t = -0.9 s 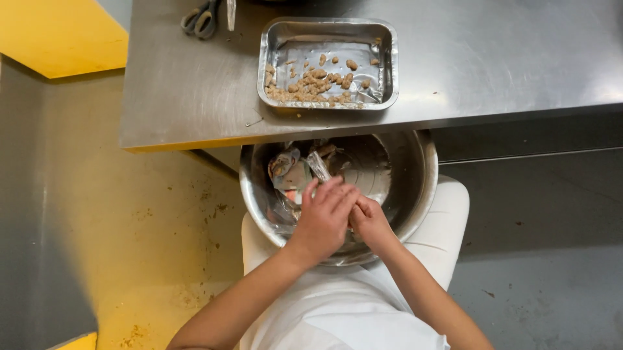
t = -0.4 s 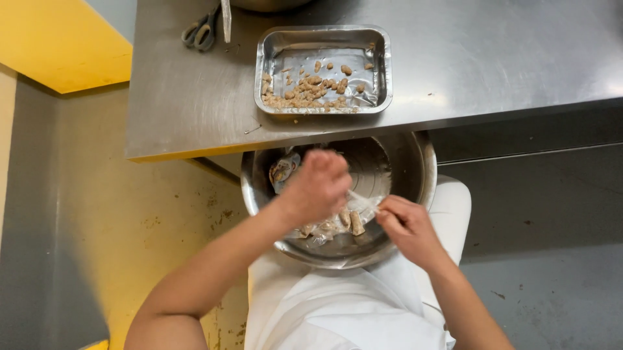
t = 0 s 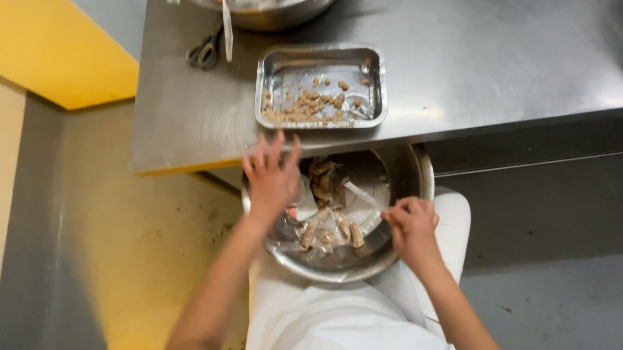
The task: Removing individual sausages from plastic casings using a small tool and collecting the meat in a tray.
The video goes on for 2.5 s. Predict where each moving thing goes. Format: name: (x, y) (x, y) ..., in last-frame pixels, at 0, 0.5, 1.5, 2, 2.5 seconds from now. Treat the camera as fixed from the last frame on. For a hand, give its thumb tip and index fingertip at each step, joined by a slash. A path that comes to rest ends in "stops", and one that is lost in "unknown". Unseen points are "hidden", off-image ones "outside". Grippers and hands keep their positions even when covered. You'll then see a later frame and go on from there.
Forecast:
small sausage in plastic casing: hidden (331, 192) (341, 225) (338, 223) (329, 199)
left hand: (292, 164)/(301, 138) (330, 200)/(337, 210) (338, 226)/(338, 223) (329, 211)/(332, 205) (330, 196)/(336, 196)
right hand: (388, 217)/(386, 220) (346, 189)/(343, 192) (342, 225)/(344, 218) (339, 221)/(330, 221) (335, 199)/(333, 209)

